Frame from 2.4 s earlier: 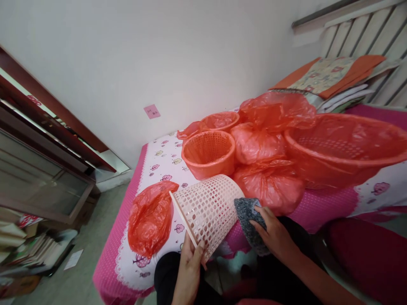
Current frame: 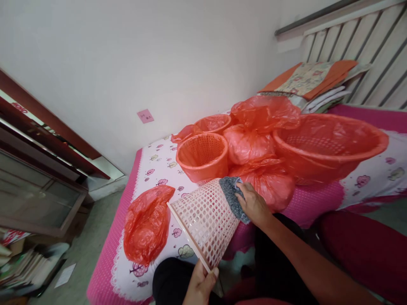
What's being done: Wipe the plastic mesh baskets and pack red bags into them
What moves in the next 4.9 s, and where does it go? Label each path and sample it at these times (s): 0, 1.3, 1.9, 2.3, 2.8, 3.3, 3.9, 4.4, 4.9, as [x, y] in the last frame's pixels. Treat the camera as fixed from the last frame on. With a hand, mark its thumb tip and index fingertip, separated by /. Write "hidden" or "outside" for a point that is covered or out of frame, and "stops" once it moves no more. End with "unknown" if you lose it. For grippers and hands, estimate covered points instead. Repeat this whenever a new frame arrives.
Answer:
grey speckled cleaning cloth: [233, 197] [246, 203] [240, 211] [227, 230] [211, 246] [202, 236] [216, 203] [233, 195] [240, 196]
left hand: [217, 268]/[221, 247] [214, 264]/[216, 245] [210, 257]/[212, 236] [213, 258]/[215, 240] [217, 268]/[222, 257] [219, 269]/[223, 258] [221, 271]/[224, 251] [224, 275]/[228, 254] [219, 270]/[222, 253]
right hand: [237, 192]/[234, 185] [250, 197]/[247, 191] [243, 205]/[238, 199] [230, 227]/[221, 221] [215, 240]/[205, 239] [210, 228]/[199, 223] [222, 197]/[216, 191] [239, 190]/[236, 184] [245, 191]/[243, 185]

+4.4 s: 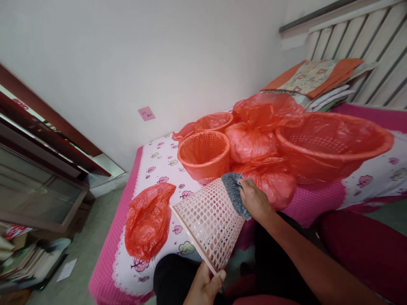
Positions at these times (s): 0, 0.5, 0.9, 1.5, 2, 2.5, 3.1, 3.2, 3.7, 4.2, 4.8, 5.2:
grey speckled cleaning cloth: [235, 193] [241, 194] [244, 197] [243, 201] [227, 233] [213, 236] [212, 218] [215, 213] [233, 194] [240, 195] [247, 199] [246, 201]
left hand: [225, 271]/[229, 250] [220, 266]/[223, 249] [221, 261]/[224, 245] [215, 252]/[213, 231] [220, 258]/[220, 236] [224, 263]/[224, 240] [227, 268]/[227, 244] [228, 268]/[228, 244] [230, 269]/[227, 244] [227, 270]/[226, 246] [223, 264]/[222, 241] [214, 263]/[208, 229]
right hand: [241, 187]/[237, 182] [247, 189]/[244, 183] [250, 192]/[247, 186] [248, 197]/[242, 194] [232, 233]/[228, 233] [217, 230]/[212, 231] [219, 211]/[212, 210] [221, 205]/[215, 204] [238, 188]/[235, 186] [245, 188]/[241, 185] [252, 192]/[249, 190] [249, 196]/[248, 192]

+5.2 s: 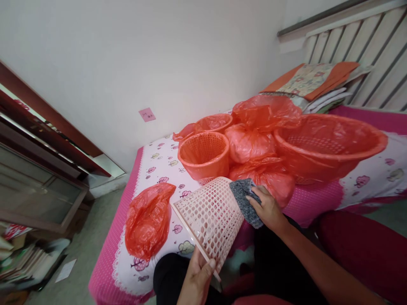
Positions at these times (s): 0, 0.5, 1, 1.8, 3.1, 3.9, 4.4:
grey speckled cleaning cloth: [245, 201] [231, 232] [217, 244] [213, 220] [245, 198] [249, 208] [219, 243]
left hand: [214, 260]/[208, 228] [215, 263]/[209, 230] [221, 268]/[220, 240] [222, 274]/[224, 243] [221, 274]/[223, 244] [208, 256]/[207, 231] [215, 266]/[217, 242]
right hand: [248, 195]/[247, 191] [233, 227]/[231, 230] [221, 235]/[215, 239] [218, 211]/[213, 213] [249, 190]/[246, 187] [246, 197]/[250, 199] [223, 240]/[222, 242]

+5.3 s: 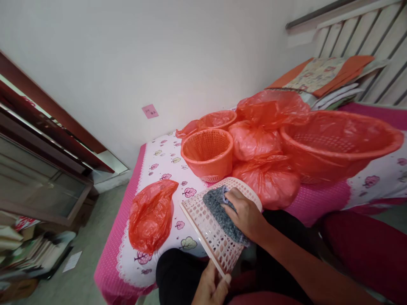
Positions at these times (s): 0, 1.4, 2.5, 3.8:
pale pink plastic mesh basket: [219, 220] [207, 207] [209, 212] [209, 222]
grey speckled cleaning cloth: [222, 212] [245, 201] [212, 212] [272, 202]
left hand: [228, 275]/[229, 249] [206, 237]/[200, 219] [226, 261]/[224, 242] [162, 228]/[171, 233]
right hand: [225, 202]/[224, 204] [246, 193]/[246, 191] [216, 204]/[215, 206] [275, 190]/[269, 185]

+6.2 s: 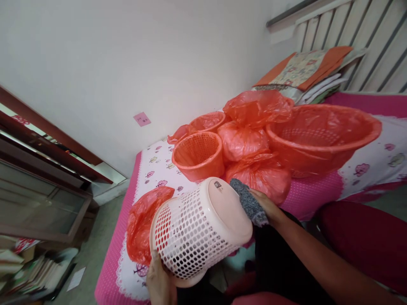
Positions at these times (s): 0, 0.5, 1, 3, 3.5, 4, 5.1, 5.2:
pale pink plastic mesh basket: hidden [197, 229] [196, 229] [202, 238] [201, 239] [166, 231] [178, 216] [177, 217]
grey speckled cleaning cloth: [249, 202] [252, 203] [249, 205] [225, 199] [255, 214] [261, 235] [267, 224] [267, 226]
right hand: [243, 190]/[238, 193] [252, 193]/[239, 199] [252, 198]/[244, 190] [225, 186]/[225, 190] [251, 200]/[249, 201] [253, 215]/[248, 211] [264, 210]/[260, 209] [263, 210]/[259, 210]

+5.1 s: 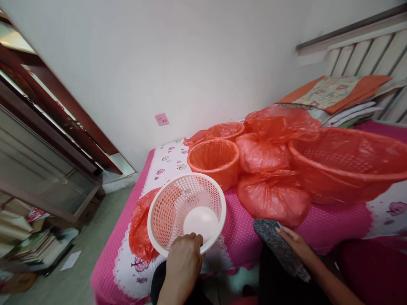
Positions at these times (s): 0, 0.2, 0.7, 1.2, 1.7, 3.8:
grey speckled cleaning cloth: [278, 246] [279, 248] [262, 257] [265, 254] [268, 252] hidden
left hand: [199, 251]/[199, 251] [199, 253]/[199, 252] [198, 252]/[200, 249] [196, 248]/[199, 253] [203, 238]/[197, 243] unknown
right hand: [276, 229]/[272, 228] [276, 229]/[270, 228] [264, 241]/[257, 237] unknown

